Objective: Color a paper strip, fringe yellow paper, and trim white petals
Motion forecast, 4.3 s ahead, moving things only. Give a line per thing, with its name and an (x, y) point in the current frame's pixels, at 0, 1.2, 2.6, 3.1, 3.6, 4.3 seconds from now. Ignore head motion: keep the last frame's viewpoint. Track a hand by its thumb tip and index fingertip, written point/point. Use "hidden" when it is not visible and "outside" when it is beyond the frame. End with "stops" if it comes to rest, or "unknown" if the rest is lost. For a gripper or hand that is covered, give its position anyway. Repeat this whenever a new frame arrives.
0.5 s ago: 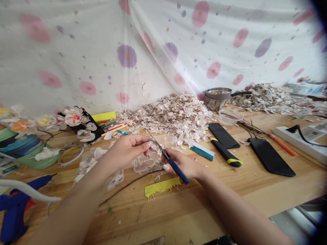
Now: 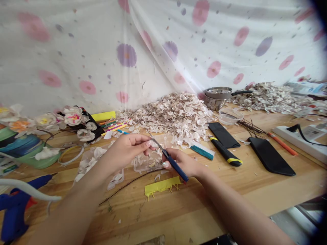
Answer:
blue-handled scissors: (167, 155) (167, 150) (201, 130) (197, 131) (194, 132) (192, 132)
left hand: (153, 143)/(154, 146) (81, 163)/(92, 163) (132, 127)/(131, 130) unknown
right hand: (161, 167)/(164, 164) (159, 157)/(170, 160) (187, 132)/(192, 142) (183, 134)/(188, 142) (181, 135)/(186, 143) (180, 136)/(184, 142)

